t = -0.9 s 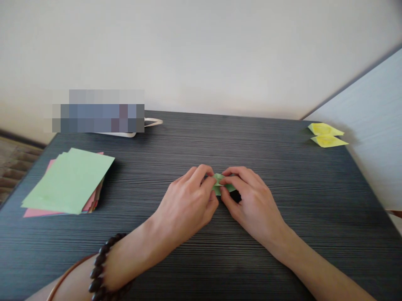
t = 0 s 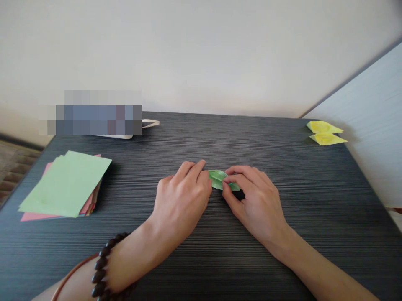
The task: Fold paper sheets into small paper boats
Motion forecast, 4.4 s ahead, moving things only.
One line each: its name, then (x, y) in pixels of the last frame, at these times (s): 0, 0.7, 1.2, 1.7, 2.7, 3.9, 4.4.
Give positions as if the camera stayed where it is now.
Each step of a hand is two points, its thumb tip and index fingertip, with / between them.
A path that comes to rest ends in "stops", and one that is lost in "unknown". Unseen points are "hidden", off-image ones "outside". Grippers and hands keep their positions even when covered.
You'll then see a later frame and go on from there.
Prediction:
left hand: (207, 181)/(206, 180) (212, 178)/(211, 175) (213, 180)/(213, 177) (215, 180)/(218, 180) (212, 179)/(215, 178) (213, 179)/(210, 183) (212, 181)/(209, 186)
right hand: (229, 184)/(226, 184) (228, 184)/(223, 180) (227, 181)/(221, 180) (228, 182)/(224, 180) (227, 185)/(215, 180) (228, 181)/(224, 181) (225, 185)/(223, 185)

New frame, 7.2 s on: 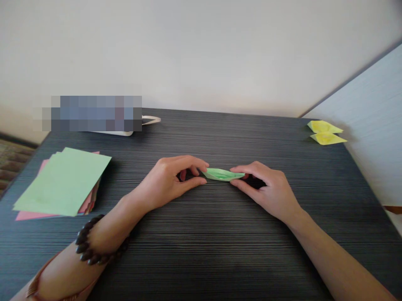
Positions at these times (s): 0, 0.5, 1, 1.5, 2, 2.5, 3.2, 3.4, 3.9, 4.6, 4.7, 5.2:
left hand: (204, 180)/(205, 173) (206, 180)/(209, 181) (211, 183)/(214, 179) (212, 178)/(210, 180) (214, 184)/(214, 173) (203, 174)/(205, 171) (204, 174)/(207, 172) (205, 173)/(208, 171) (206, 174)/(209, 172) (206, 175)/(210, 172) (206, 175)/(210, 172) (208, 177)/(214, 175)
right hand: (235, 182)/(232, 173) (232, 184)/(227, 180) (227, 184)/(223, 180) (226, 184)/(224, 178) (227, 182)/(226, 174) (235, 187)/(233, 170) (238, 179)/(229, 176) (239, 178)/(230, 177) (240, 176)/(235, 170) (243, 177)/(238, 180) (242, 177)/(239, 180) (242, 180)/(236, 183)

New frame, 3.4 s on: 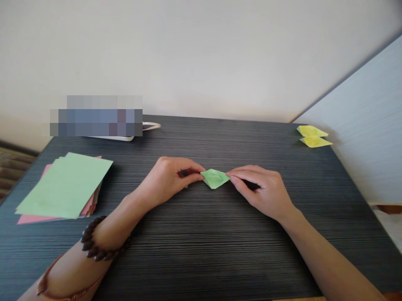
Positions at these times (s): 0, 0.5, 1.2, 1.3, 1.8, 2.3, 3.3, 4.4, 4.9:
right hand: (235, 180)/(226, 178) (236, 177)/(231, 172) (238, 178)/(234, 182) (238, 179)/(235, 182) (238, 181)/(232, 185) (239, 179)/(236, 184) (236, 184)/(232, 183) stops

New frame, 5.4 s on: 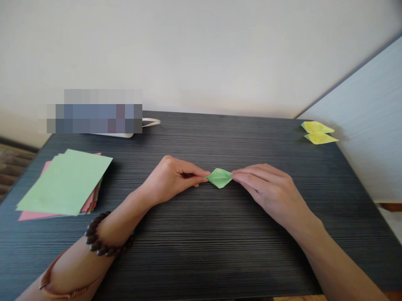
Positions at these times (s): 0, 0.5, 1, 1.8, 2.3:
green paper boat: (219, 177) (217, 180) (218, 175) (229, 172) (313, 156)
left hand: (206, 181)/(210, 175) (206, 180)/(212, 177) (205, 174)/(209, 169) (203, 172)/(204, 162) (208, 177)/(208, 173)
right hand: (240, 183)/(232, 177) (234, 186)/(228, 186) (235, 181)/(233, 174) (250, 170)/(244, 166) (344, 159)/(331, 153)

